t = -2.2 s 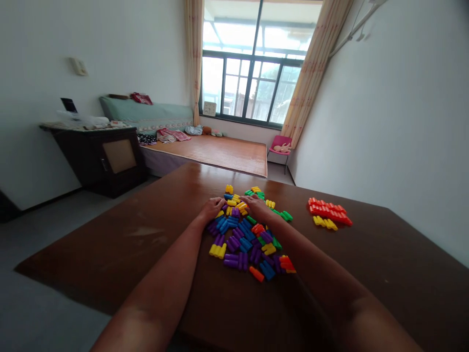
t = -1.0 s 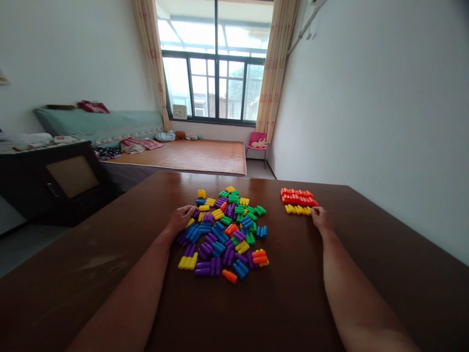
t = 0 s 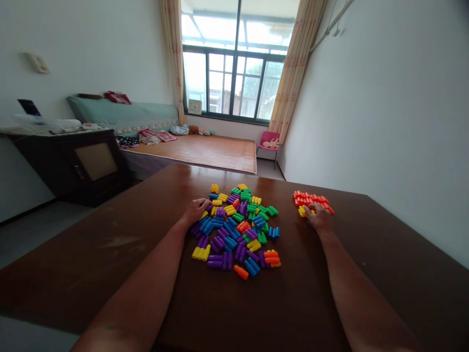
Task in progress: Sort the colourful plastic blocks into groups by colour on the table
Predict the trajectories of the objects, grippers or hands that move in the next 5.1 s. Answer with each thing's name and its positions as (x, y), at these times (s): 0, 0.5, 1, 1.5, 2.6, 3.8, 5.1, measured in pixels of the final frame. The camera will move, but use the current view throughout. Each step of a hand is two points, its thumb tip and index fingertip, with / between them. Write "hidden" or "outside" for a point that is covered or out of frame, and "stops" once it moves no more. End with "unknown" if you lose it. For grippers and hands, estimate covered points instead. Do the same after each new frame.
yellow plastic block: (215, 188) (215, 188) (214, 190) (288, 187) (315, 213) hidden hidden
yellow plastic block: (217, 202) (217, 202) (217, 202) (217, 202) (217, 202) (224, 201) (322, 216)
orange plastic block: (272, 257) (272, 257) (272, 257) (272, 257) (272, 257) (276, 264) (291, 284)
right hand: (308, 207)/(310, 207) (235, 204)/(229, 202) (214, 193)/(208, 185) (286, 188)/(289, 185) (317, 209)/(319, 212) (224, 199)/(225, 200) (323, 206)/(324, 206)

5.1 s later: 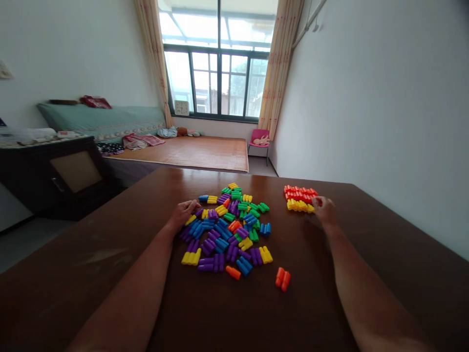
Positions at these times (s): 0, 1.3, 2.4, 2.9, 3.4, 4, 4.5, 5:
yellow plastic block: (190, 220) (188, 219) (315, 208) hidden hidden hidden hidden hidden
yellow plastic block: (191, 257) (191, 257) (191, 257) (191, 257) (191, 257) (188, 250) (218, 205) hidden
left hand: (199, 201)/(201, 207) (181, 193)/(188, 199) (186, 195)/(191, 200) (188, 195)/(193, 201) (191, 195)/(195, 202) (193, 196)/(196, 203) (213, 207)/(215, 204) (209, 206)/(209, 202)
right hand: (311, 199)/(313, 199) (192, 221)/(187, 219) (317, 203)/(317, 207) (289, 200)/(288, 199) (246, 239)/(239, 226) (189, 257)/(186, 256) (223, 206)/(219, 202) (288, 291)/(277, 261)

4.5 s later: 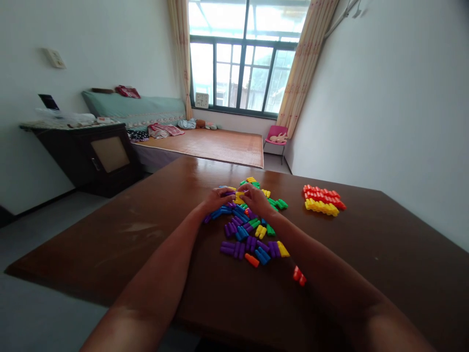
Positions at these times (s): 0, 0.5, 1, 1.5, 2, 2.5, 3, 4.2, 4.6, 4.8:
yellow plastic block: (239, 200) (239, 200) (239, 200) (233, 197) (277, 192) (345, 212) (348, 217) (348, 210) (343, 212) (346, 215)
orange plastic block: (299, 277) (301, 274) (238, 218) stops
left hand: (234, 196)/(235, 194) (229, 195)/(228, 192) (224, 191)/(225, 191) (217, 188)/(218, 192) stops
right hand: (244, 196)/(240, 192) (305, 285)/(294, 255) (257, 196)/(255, 197) (234, 202)/(236, 197) (279, 193)/(282, 192) (340, 204)/(340, 207) (352, 216)/(351, 213) (341, 207)/(348, 209) (348, 208)/(345, 210) (357, 203)/(354, 204)

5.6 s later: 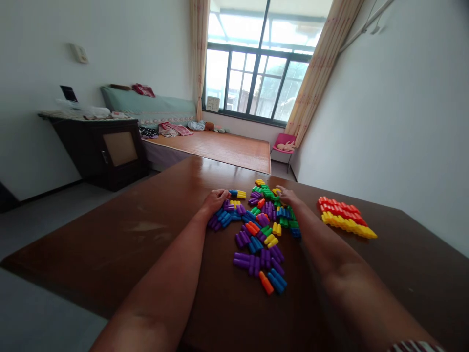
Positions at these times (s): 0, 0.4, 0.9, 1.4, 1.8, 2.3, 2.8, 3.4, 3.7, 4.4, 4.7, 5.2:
yellow plastic block: (276, 192) (280, 192) (337, 233) stops
yellow plastic block: (259, 182) (259, 182) (259, 182) (259, 182) (259, 182) (259, 182) (257, 185) (338, 206) (342, 226) (342, 233) stops
right hand: (277, 191)/(276, 188) (280, 193)/(280, 187) (341, 227)/(350, 238) (338, 236)/(338, 230) (303, 214)/(298, 212) (268, 188)/(267, 185) (258, 188)/(257, 186) (340, 205)/(343, 206) (341, 224)/(347, 226) (342, 210)/(342, 212) (254, 205)/(249, 202) (238, 196)/(234, 191)

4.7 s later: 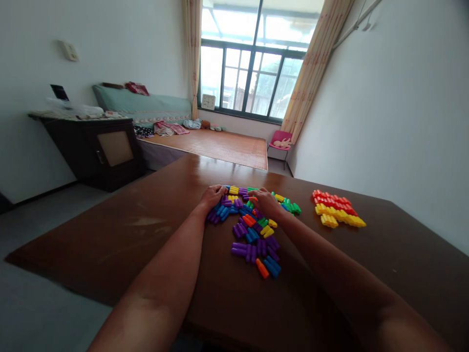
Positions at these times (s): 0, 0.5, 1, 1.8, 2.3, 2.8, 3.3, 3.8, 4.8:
yellow plastic block: (234, 191) (234, 188) (335, 213) (341, 223) hidden hidden hidden hidden hidden
yellow plastic block: (232, 198) (232, 198) (232, 198) (232, 198) (232, 198) (231, 198) (262, 188) (358, 225) hidden
right hand: (250, 199)/(245, 196) (234, 191)/(230, 186) (338, 211)/(335, 210) (344, 230)/(345, 224) (275, 213)/(271, 214) (233, 199)/(231, 197) (266, 190)/(266, 186) (363, 228)/(364, 232) (272, 227)/(268, 221)

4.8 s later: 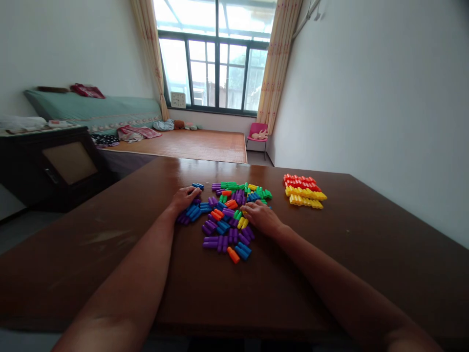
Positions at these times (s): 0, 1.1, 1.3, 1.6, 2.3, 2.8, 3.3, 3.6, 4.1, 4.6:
yellow plastic block: (243, 223) (243, 223) (242, 224) (252, 216) (317, 200) (316, 205) hidden hidden hidden hidden
yellow plastic block: (252, 187) (252, 187) (252, 187) (252, 187) (252, 187) (251, 187) (285, 177) (325, 199) (323, 202) (322, 205)
right hand: (244, 217)/(240, 212) (269, 201)/(265, 199) (248, 223)/(237, 224) (253, 218)/(250, 216) (315, 196)/(318, 201) (255, 187)/(253, 185) (286, 179)/(289, 177) (325, 196)/(330, 199) (302, 184)/(301, 185) (260, 198)/(256, 194)

